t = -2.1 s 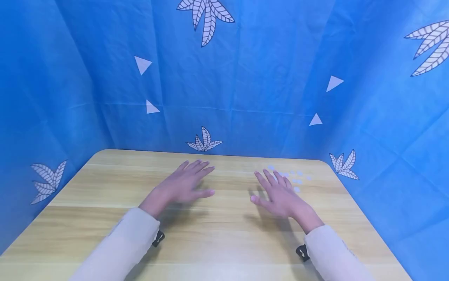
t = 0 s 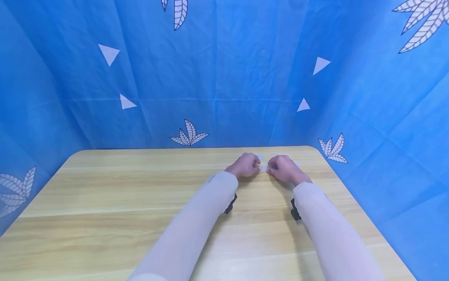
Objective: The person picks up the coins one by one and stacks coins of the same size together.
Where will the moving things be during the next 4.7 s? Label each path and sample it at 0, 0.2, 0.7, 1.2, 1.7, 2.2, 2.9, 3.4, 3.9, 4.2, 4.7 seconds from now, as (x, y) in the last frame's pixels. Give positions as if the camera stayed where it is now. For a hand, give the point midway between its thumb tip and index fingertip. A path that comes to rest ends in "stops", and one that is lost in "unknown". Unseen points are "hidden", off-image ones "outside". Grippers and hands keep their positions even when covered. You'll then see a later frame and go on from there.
silver coin: (264, 169) (264, 168) (264, 169) (262, 170) (257, 174) (249, 180) (235, 188) (228, 190) (224, 193) (221, 194) (217, 196)
left hand: (258, 167) (259, 167) (261, 169) (258, 170) (254, 175) (245, 182) (231, 190) (223, 191) (220, 193) (215, 195) (212, 197)
right hand: (265, 167) (265, 168) (263, 170) (260, 171) (256, 174) (249, 182) (234, 190) (227, 192) (224, 194) (220, 195) (217, 197)

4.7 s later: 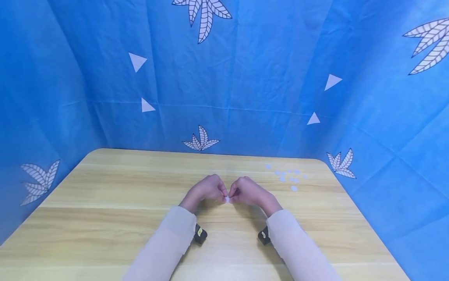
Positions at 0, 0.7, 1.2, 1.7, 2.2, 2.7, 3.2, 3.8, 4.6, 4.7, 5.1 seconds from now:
silver coin: (294, 189) (294, 189) (294, 189) (294, 189) (294, 189) (295, 188) (294, 187) (293, 185) (280, 173) (278, 173) (262, 176)
right hand: (227, 201) (227, 201) (248, 181) (280, 175) (293, 182) (292, 187) (293, 187) (292, 185) (279, 172) (275, 172) (260, 175)

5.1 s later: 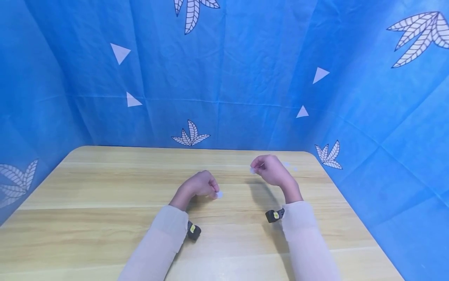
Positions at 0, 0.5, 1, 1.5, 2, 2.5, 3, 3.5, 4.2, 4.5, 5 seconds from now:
silver coin: (253, 170) (240, 177) (228, 185) (223, 190) (221, 193) (220, 193) stops
right hand: (251, 170) (239, 176) (227, 184) (224, 189) (222, 192) (221, 192) (220, 191) (219, 191) (225, 183) (231, 177) (246, 166)

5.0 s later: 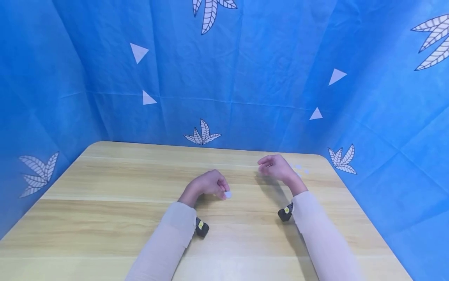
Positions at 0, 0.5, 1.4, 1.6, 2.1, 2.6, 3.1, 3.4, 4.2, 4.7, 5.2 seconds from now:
silver coin: (271, 161) (271, 161) (269, 164) (269, 164) (269, 162) (268, 161) (268, 162) (270, 161) (271, 172) (268, 181) (264, 188)
right hand: (257, 167) (268, 160) (267, 162) (267, 162) (267, 163) (267, 162) (269, 161) (271, 161) (271, 169) (265, 180) (262, 187)

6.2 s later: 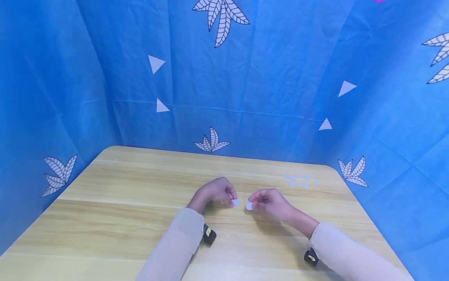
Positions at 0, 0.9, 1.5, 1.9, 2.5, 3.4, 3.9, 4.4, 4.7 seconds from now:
silver coin: (249, 205) (238, 202) stops
right hand: (249, 205) (239, 203) (237, 203) (237, 203) (240, 203) (270, 191) (284, 186) (293, 183) (293, 183)

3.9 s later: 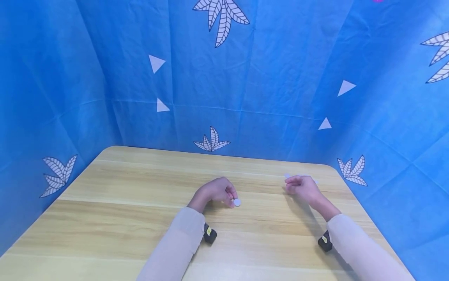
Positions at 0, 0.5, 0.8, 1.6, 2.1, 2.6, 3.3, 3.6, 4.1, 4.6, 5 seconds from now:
silver coin: (292, 184) (292, 184) (292, 184) (291, 183) (291, 182) (291, 180) (293, 178) (293, 179) (289, 185) (281, 192) (272, 198)
right hand: (284, 186) (293, 182) (293, 182) (290, 183) (290, 183) (292, 180) (294, 176) (293, 178) (289, 183) (280, 190) (271, 197)

